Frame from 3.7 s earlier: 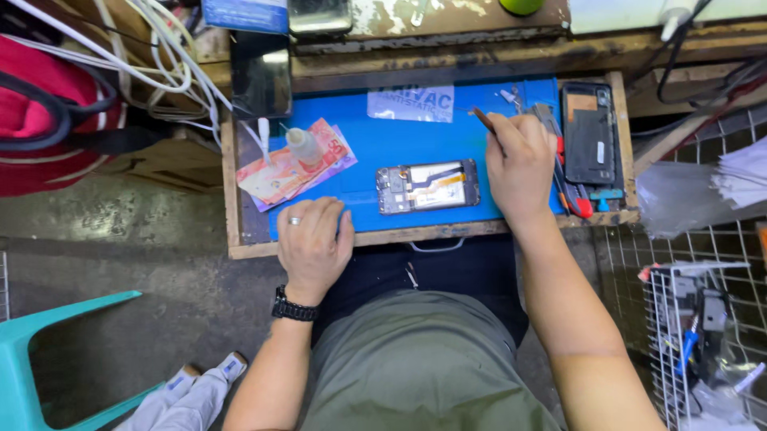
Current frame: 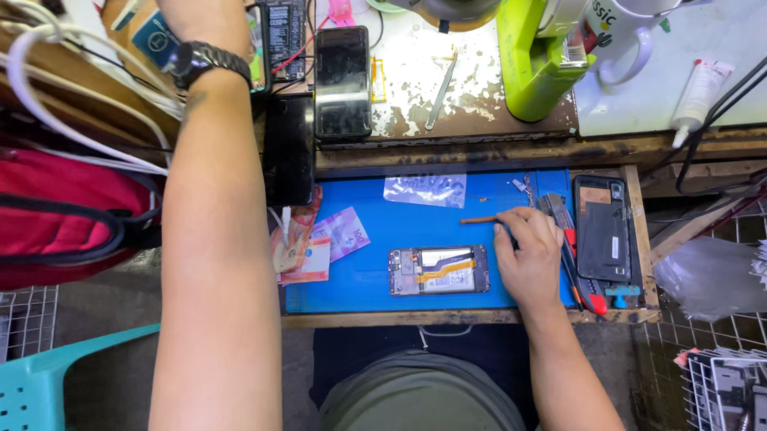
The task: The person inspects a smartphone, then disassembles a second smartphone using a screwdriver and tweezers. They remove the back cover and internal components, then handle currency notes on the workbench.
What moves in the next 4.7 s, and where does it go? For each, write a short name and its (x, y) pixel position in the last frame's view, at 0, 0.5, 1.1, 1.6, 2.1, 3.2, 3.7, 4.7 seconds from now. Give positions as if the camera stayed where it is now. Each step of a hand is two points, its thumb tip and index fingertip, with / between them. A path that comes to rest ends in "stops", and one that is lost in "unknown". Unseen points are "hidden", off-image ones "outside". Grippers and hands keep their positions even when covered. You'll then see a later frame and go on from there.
bunch of purple and red banknotes: (315, 244) (315, 244) (315, 244) (315, 244) (318, 239) (411, 289) (413, 305) (408, 302)
thin brown stick tool: (482, 220) (479, 217) (479, 222) (479, 224) (479, 228) (491, 249) stops
right hand: (497, 231)/(500, 219) (493, 229)/(495, 216) (496, 230)/(498, 218) (497, 231)/(499, 219) (498, 233)/(500, 223) (429, 313)/(418, 278) (426, 309)/(422, 274) (426, 300)/(432, 265)

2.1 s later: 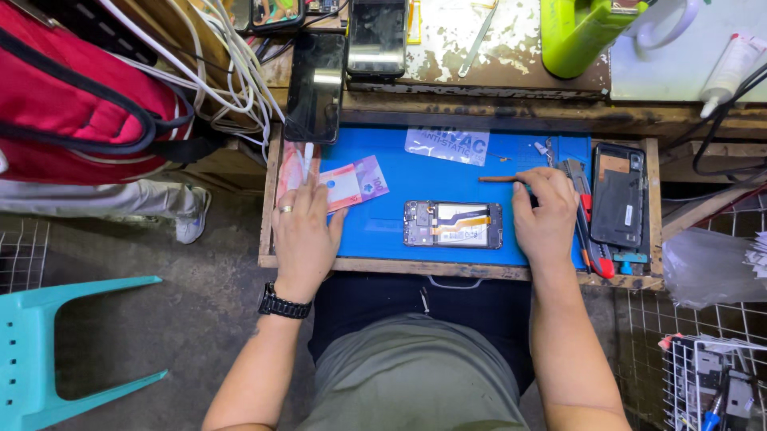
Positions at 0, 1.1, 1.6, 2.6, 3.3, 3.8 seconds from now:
bunch of purple and red banknotes: (337, 184) (430, 236) (429, 253) (424, 250) (410, 260) (410, 262)
thin brown stick tool: (500, 180) (516, 190) stops
left hand: (344, 212)/(324, 187) (413, 259)/(414, 235) (427, 258)/(432, 238) (407, 247)/(406, 225) (410, 251)/(401, 205) (403, 244)/(397, 233)
right hand: (517, 187)/(520, 176) (449, 250)/(438, 221) (444, 249)/(442, 217) (446, 240)/(454, 206) (434, 263)/(426, 231) (418, 269)/(416, 235)

